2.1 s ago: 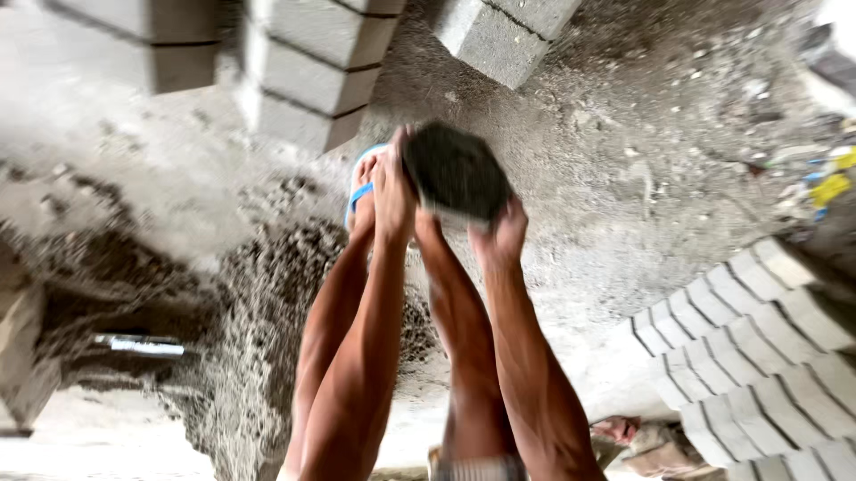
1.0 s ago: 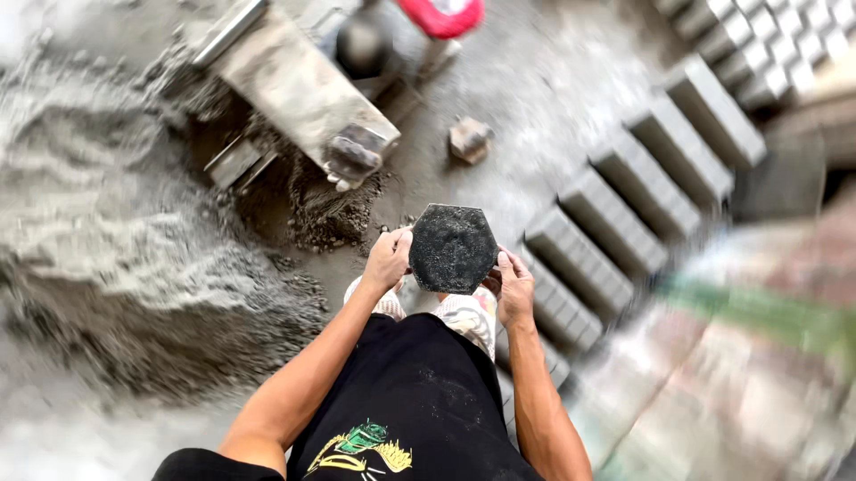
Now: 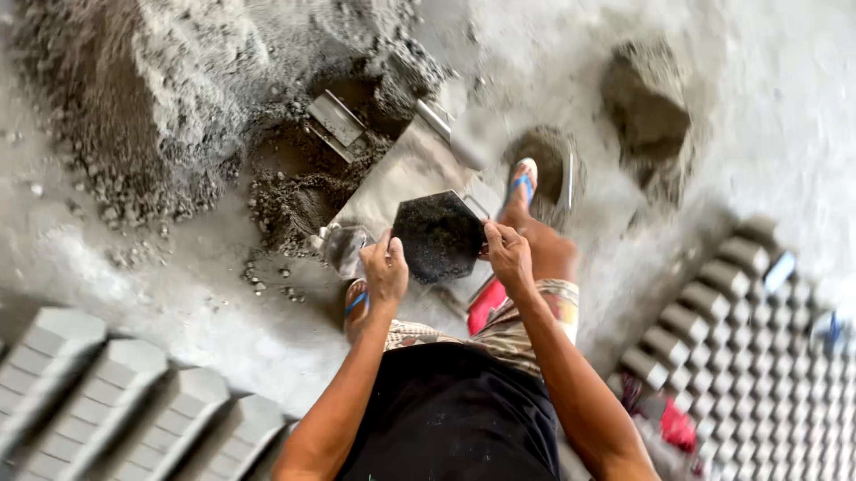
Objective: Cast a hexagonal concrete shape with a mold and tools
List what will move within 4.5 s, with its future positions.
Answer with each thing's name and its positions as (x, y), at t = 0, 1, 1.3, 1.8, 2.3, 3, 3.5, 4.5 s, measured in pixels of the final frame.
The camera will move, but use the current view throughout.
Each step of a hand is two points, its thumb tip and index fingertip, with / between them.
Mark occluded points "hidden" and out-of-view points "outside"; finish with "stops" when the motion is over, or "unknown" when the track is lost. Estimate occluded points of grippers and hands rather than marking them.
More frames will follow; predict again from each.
dark hexagonal base plate: (439, 237) (410, 196) stops
metal mold with hexagonal cavity and handles: (447, 241) (447, 241) (467, 262) (423, 209) (408, 193) (415, 198) (407, 195) (407, 195)
light ridged metal scraper: (336, 118) (336, 118) (336, 118) (336, 118) (336, 118) (336, 118) (336, 118) (315, 139)
gray metal scraper with rolled edge: (329, 139) (329, 139) (329, 139) (329, 139) (329, 139) (329, 139) (329, 139) (344, 108)
left hand: (397, 241)/(389, 230) (426, 286)/(426, 290) (431, 299)/(437, 299) (389, 264)/(391, 267) (393, 219)/(375, 224) (414, 208)/(393, 205) (398, 205)/(390, 186) (308, 141)/(295, 142)
right hand: (485, 225)/(480, 219) (502, 223)/(496, 210) (505, 228)/(503, 222) (459, 159)/(468, 176) (445, 141)/(441, 147) (449, 158)/(441, 150) (418, 191)/(403, 181) (347, 102)/(351, 100)

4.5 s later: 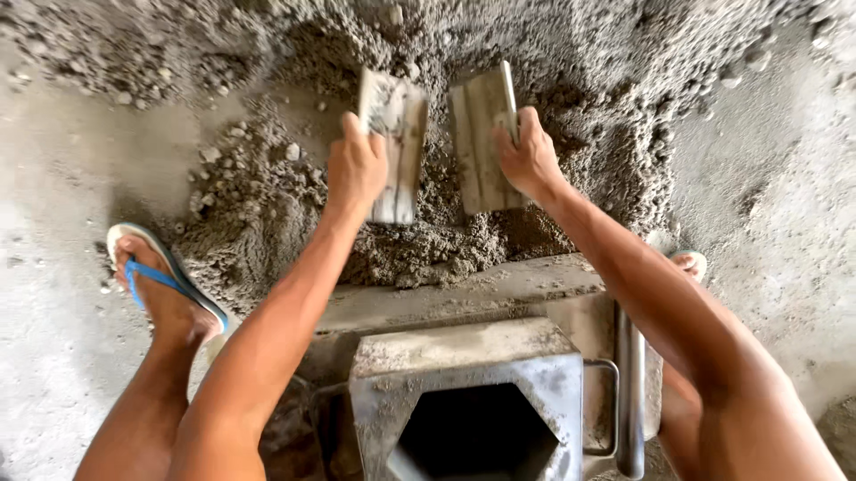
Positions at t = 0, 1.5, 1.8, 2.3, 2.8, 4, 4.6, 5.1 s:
light ridged metal scraper: (393, 147) (397, 216) (374, 196) (423, 235) (396, 190) (454, 280) (407, 227) (494, 301)
gray metal scraper with rolled edge: (487, 142) (520, 253) (479, 277) (571, 303) (472, 287) outside (510, 360) (626, 354)
left hand: (378, 139)/(357, 121) (367, 254)/(372, 236) (336, 239)/(351, 234) (387, 268)/(390, 248) (378, 256)/(385, 221) (428, 329)/(415, 319) (284, 239)/(166, 204) (444, 405)/(451, 401)
right hand: (497, 133)/(506, 133) (551, 303)/(554, 263) (512, 320)/(503, 299) (628, 309)/(666, 258) (485, 344)/(510, 311) outside (540, 380)/(548, 350) (652, 347)/(676, 320)

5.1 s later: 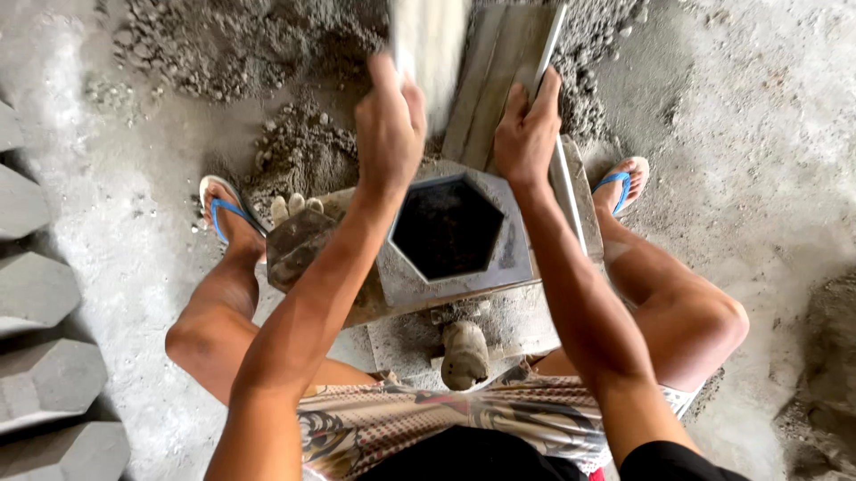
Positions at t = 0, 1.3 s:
light ridged metal scraper: (428, 60) (429, 39)
gray metal scraper with rolled edge: (503, 83) (456, 139)
left hand: (400, 79)/(401, 68) (411, 31)/outside
right hand: (521, 85)/(530, 67) (474, 136)/(481, 112)

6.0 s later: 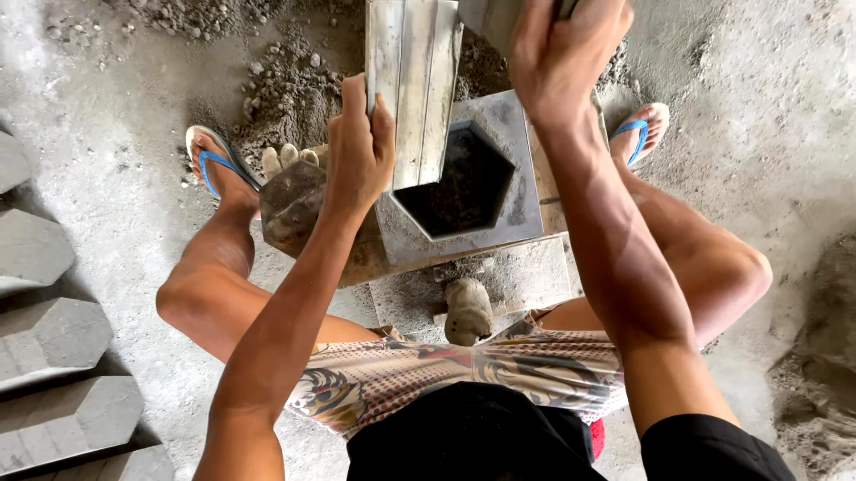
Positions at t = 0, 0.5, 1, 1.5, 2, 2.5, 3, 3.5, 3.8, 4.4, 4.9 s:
light ridged metal scraper: (413, 91) (373, 63) (415, 76) (414, 89) (342, 173) (409, 129) (368, 210) (395, 139) (497, 170) (359, 87) (431, 7)
gray metal scraper with rolled edge: (498, 19) (449, 62) (479, 89) (501, 110) (519, 125) (540, 72) (402, 182) (484, 203) (500, 207) (595, 140) (679, 48)
left hand: (380, 98)/(381, 83) (352, 53)/(360, 56) (382, 83)/(384, 82) (385, 91)/(388, 79) (319, 166)/(306, 147) (382, 166)/(383, 148) (427, 214)/(423, 217) (368, 167)/(373, 153) (470, 201)/(465, 203) (335, 81)/(323, 107) outside/(397, 19)
right hand: outside/(563, 11) (479, 67)/(487, 52) unknown

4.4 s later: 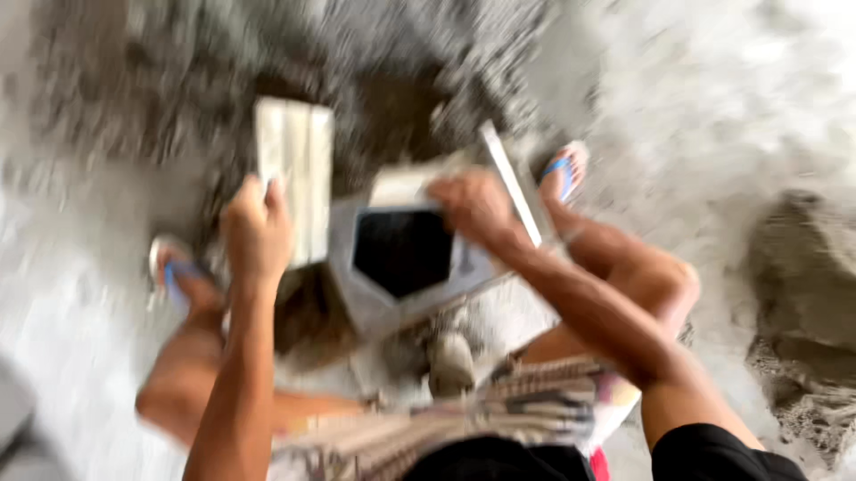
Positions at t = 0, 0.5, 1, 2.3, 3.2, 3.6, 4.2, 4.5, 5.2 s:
light ridged metal scraper: (296, 178) (352, 103) (379, 145) (393, 158) (348, 135) (348, 53) (406, 63) (386, 44) (317, 125)
gray metal scraper with rolled edge: (508, 184) (559, 102) (567, 198) (502, 144) (434, 120) (552, 96) (476, 56) (493, 54) (510, 77)
left hand: (273, 177)/(266, 200) (335, 96)/(324, 117) (366, 143)/(363, 152) (383, 171)/(382, 176) (350, 151)/(346, 153) (336, 63)/(327, 58) (395, 83)/(394, 80) (379, 52)/(378, 50) (309, 122)/(299, 131)
right hand: (445, 187)/(439, 185) (575, 108)/(571, 106) (659, 126)/(670, 144) (494, 157)/(488, 148) (443, 117)/(437, 122) (556, 88)/(560, 79) (498, 75)/(485, 65) (498, 67)/(499, 56) (517, 89)/(522, 75)

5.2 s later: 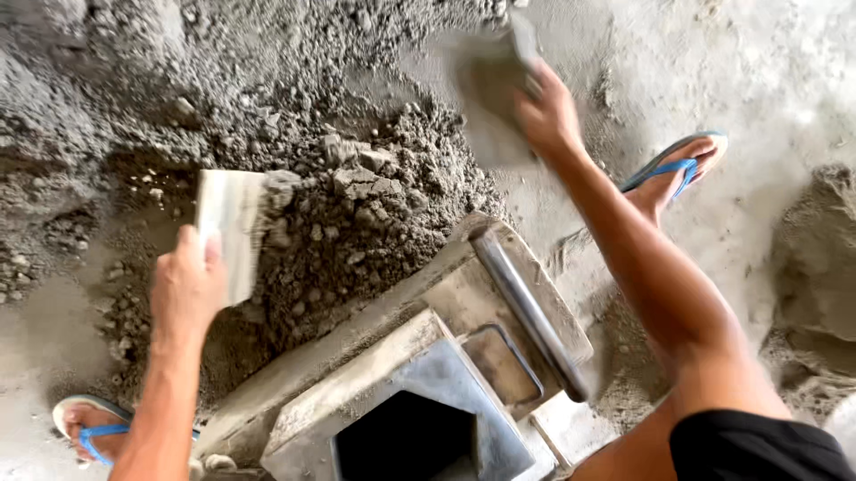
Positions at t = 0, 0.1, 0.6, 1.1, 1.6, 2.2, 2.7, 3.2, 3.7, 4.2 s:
light ridged metal scraper: (230, 235) (279, 219) (394, 164) (450, 130) (330, 141) (163, 279) (212, 233) (100, 347) outside outside
gray metal scraper with rolled edge: (492, 96) (556, 203) (497, 166) (614, 136) (577, 145) (456, 160) (384, 172) (243, 243) (60, 389) (103, 390)
left hand: (217, 237)/(206, 251) (262, 236)/(253, 239) (371, 182)/(364, 182) (427, 154)/(422, 146) (320, 158)/(308, 162) (152, 286)/(145, 295) (218, 260)/(209, 253) (68, 374)/(59, 362) outside outside
right hand: (503, 114)/(508, 90) (563, 194)/(569, 183) (498, 167)/(503, 156) (599, 174)/(606, 150) (614, 163)/(645, 154) (464, 159)/(461, 164) (385, 178)/(391, 171) (231, 236)/(236, 217) (65, 386)/(52, 367) (94, 387)/(78, 369)

